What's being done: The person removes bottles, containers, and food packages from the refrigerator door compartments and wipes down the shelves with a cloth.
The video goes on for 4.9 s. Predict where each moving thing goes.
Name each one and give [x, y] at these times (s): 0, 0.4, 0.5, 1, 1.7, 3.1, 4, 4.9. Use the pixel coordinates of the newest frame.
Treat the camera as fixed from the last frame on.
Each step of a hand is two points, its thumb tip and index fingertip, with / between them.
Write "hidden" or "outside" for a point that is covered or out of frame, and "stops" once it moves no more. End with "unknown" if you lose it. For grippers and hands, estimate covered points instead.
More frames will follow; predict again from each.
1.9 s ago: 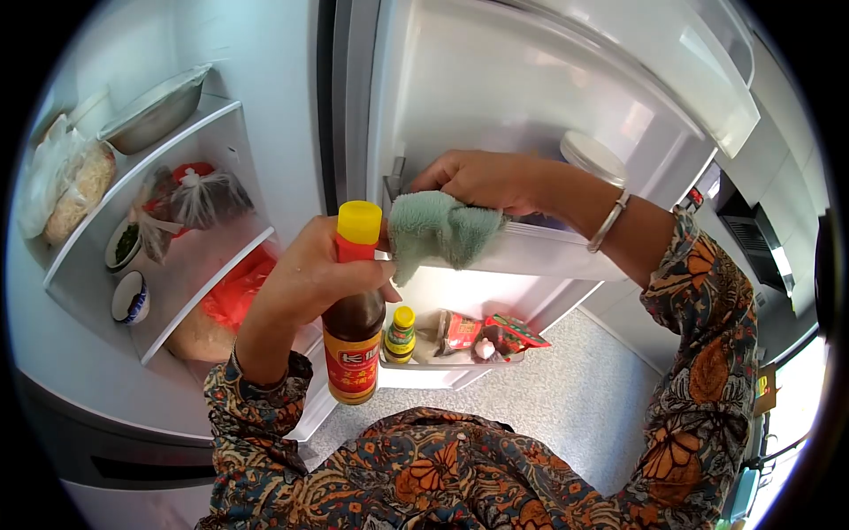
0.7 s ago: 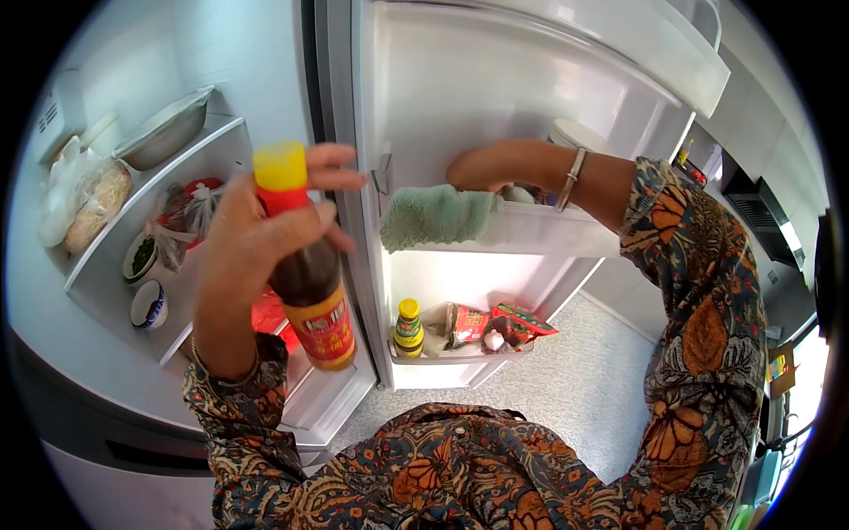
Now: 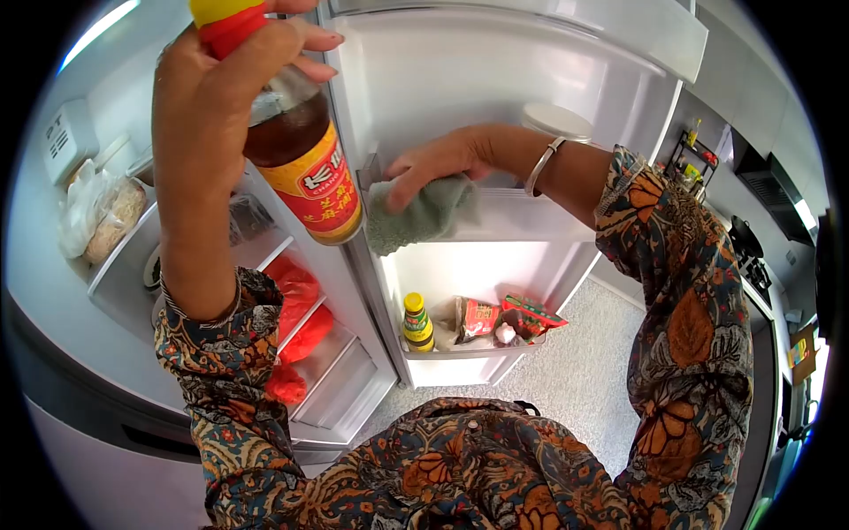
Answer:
sesame oil bottle with yellow cap and red-yellow label: [289, 132] [279, 88] [308, 71] [402, 84] [400, 130] [390, 122] stops
green cleaning cloth: [418, 215] [409, 221] [402, 223] [483, 223] [555, 342] [660, 221] [488, 151] [595, 316]
blue canister with silver lid: [553, 139] [553, 139] [553, 139] [553, 139] [553, 139] [576, 109] [394, 243] [544, 265]
left hand: [284, 34]/[301, 12] outside outside [411, 8]/[409, 2] [412, 61]/[407, 59] [586, 55]/[579, 3] [355, 226]/[317, 157] [570, 295]/[551, 190]
right hand: [388, 210]/[388, 218] [415, 222]/[417, 208] [419, 222]/[429, 194] [480, 311]/[476, 296] [557, 349]/[567, 333] [688, 167]/[672, 163] [505, 149]/[478, 119] [588, 232]/[598, 206]

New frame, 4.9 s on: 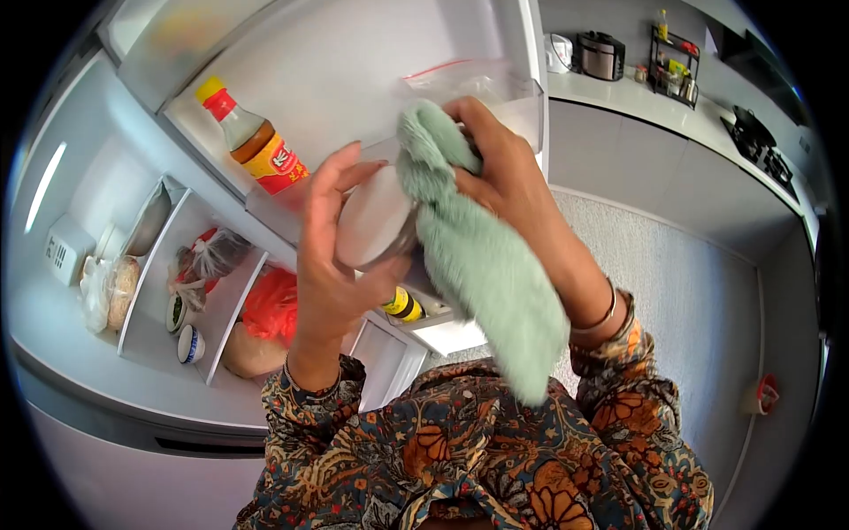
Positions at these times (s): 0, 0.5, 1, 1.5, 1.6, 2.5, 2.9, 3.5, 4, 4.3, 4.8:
green cleaning cloth: [480, 258] [540, 255] [522, 272] [512, 319] [540, 305] [613, 308] [614, 332] [619, 343] [660, 287] [690, 124] [419, 108]
blue canister with silver lid: [382, 223] [446, 263] [442, 279] [439, 254] [414, 242] [329, 128] [320, 135] stops
clear zip bag of white food: [471, 86] [471, 86] [471, 86] [471, 86] [471, 86] [471, 86] [471, 86] [474, 101] [445, 9] [392, 170] [363, 309]
left hand: [409, 248]/[353, 147] [373, 237]/[368, 151] [430, 311]/[380, 225] [433, 281]/[412, 205] [407, 273]/[375, 188] [330, 109]/[306, 81] [462, 82]/[450, 28] [472, 86]/[449, 85] outside [359, 138]/[338, 133] [347, 302]/[340, 290]
right hand: [435, 166]/[444, 131] [459, 233]/[427, 223] [456, 258]/[429, 254] [498, 303]/[483, 293] [541, 291]/[522, 280] [618, 295]/[607, 288] [613, 316]/[604, 315] [614, 333]/[607, 332] [677, 267]/[663, 268] [740, 121]/[714, 99] [400, 89]/[394, 82]

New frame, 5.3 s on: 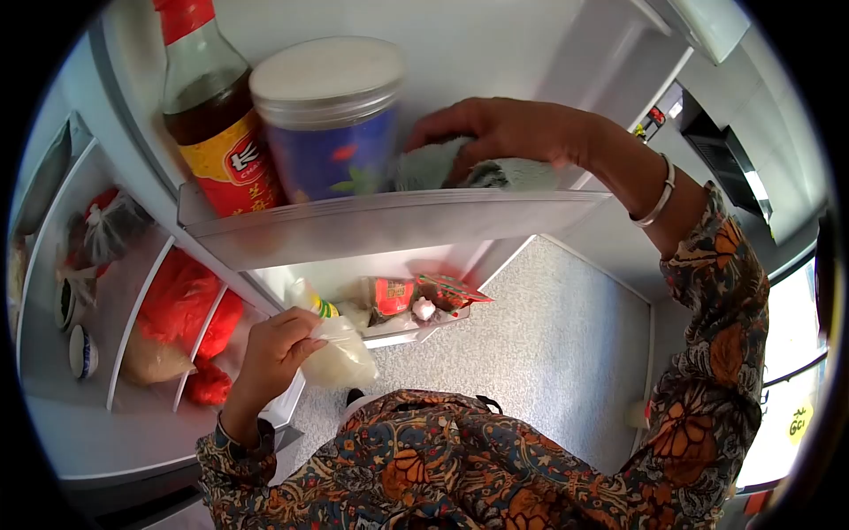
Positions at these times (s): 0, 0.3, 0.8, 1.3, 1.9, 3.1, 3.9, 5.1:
green cleaning cloth: [471, 172] [469, 148] [444, 179] [494, 152] [507, 197] [507, 172] [558, 182] [602, 135]
clear zip bag of white food: [337, 352] [344, 347] [360, 321] [364, 328] [376, 339] [390, 285] [374, 303] [377, 305]
left hand: [323, 344]/[312, 333] [331, 339]/[323, 322] [339, 303]/[332, 286] [343, 302]/[341, 280] [326, 295]/[331, 273] [377, 255]/[376, 238] [359, 269]/[362, 252] [363, 270]/[365, 261]
right hand: [449, 182]/[411, 156] [462, 119]/[444, 99] [442, 178]/[458, 207] [471, 127]/[484, 130] [462, 182]/[445, 168] [509, 159]/[514, 158] [553, 149]/[570, 150] [639, 80]/[622, 41]

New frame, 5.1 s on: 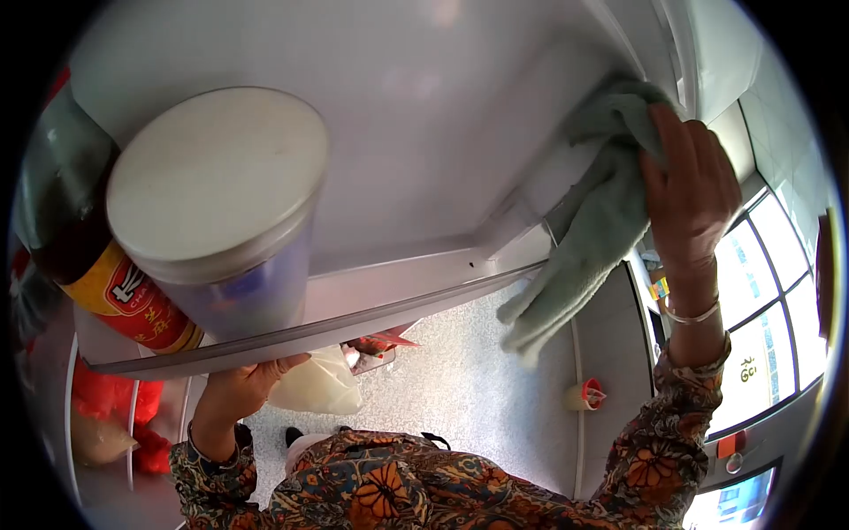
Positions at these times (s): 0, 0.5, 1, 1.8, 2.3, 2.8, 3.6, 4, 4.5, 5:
green cleaning cloth: [590, 212] [505, 229] [497, 308] [571, 289] [492, 301] [517, 313] [400, 321] [398, 318] [411, 301] [425, 322]
left hand: [301, 357]/[300, 344] [300, 366]/[297, 349] [262, 364]/[260, 337] [267, 363]/[267, 328] [259, 348]/[259, 318] [267, 355]/[265, 358] [280, 371]/[282, 353] [275, 354]/[267, 346] [264, 331]/[264, 349] [274, 326]/[271, 354]
right hand: [643, 153]/[647, 113] [543, 203]/[540, 203] [493, 232]/[501, 237] [636, 191]/[609, 150] [495, 267]/[505, 266] [603, 235]/[586, 246] [335, 228]/[290, 215] [384, 249]/[375, 234] [455, 248]/[460, 243] [435, 291]/[449, 281]

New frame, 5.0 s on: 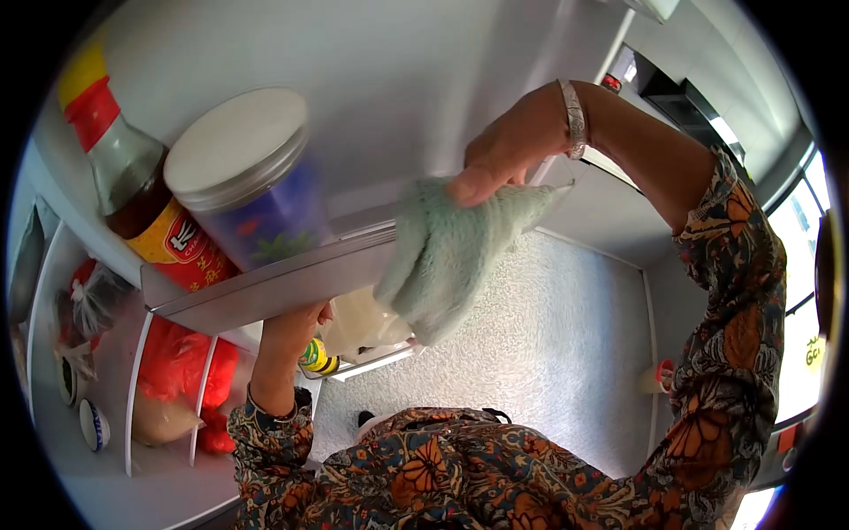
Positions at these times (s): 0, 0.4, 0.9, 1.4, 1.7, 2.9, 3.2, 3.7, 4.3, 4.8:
green cleaning cloth: [451, 249] [445, 253] [600, 190] [440, 162] [344, 233] [362, 149] [414, 140] [394, 139] [434, 95] [561, 198]
clear zip bag of white food: [361, 322] [364, 316] [363, 312] [322, 317] [302, 305] [307, 295] [306, 293] [299, 288] [286, 283] [386, 207]
left hand: [328, 281]/[326, 307] [333, 280]/[329, 291] [344, 269]/[335, 269] [302, 279]/[297, 287] [272, 277]/[270, 285] [274, 263]/[276, 276] [270, 259]/[271, 274] [261, 250]/[260, 267] [250, 246]/[248, 265] [331, 91]/[311, 113]
right hand: [442, 204]/[478, 220] [493, 262]/[480, 228] [663, 173]/[644, 153] [451, 187]/[465, 145] [360, 236]/[335, 211] [338, 156]/[318, 179] [387, 134]/[370, 162] [368, 141]/[357, 157] [412, 101]/[407, 108] [553, 179]/[535, 187]

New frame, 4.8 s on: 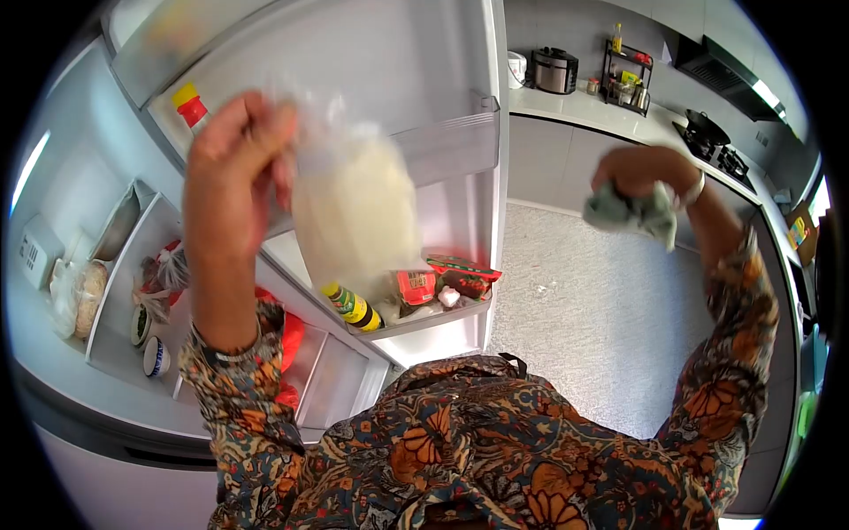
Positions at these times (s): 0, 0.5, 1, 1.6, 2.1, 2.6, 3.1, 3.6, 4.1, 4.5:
green cleaning cloth: [633, 212] [591, 397] [573, 363] [566, 385] [588, 421] [589, 442] [574, 398] [569, 385] [459, 313] [428, 295]
clear zip bag of white food: [352, 205] [440, 97] [456, 153] [456, 153] hidden hidden hidden hidden hidden hidden
red and green food packet: [464, 276] [464, 276] [464, 276] [464, 276] [464, 276] [464, 276] [463, 265] [408, 230] [374, 356] [414, 367]
left hand: [290, 110]/[280, 129] [417, 42]/[405, 56] [411, 83]/[404, 78] [426, 322]/[424, 310] [446, 296]/[444, 282] [437, 283]/[438, 276] [449, 259]/[444, 251] [374, 220]/[367, 219] [359, 353]/[348, 350] [403, 355]/[388, 339]
right hand: [624, 188]/[604, 198] [594, 391]/[588, 386] [578, 360]/[569, 354] [573, 382]/[564, 378] [596, 420]/[589, 413] [601, 439]/[593, 438] [593, 374]/[578, 381] [569, 355]/[563, 374] [445, 290]/[443, 273] [414, 272]/[419, 267]

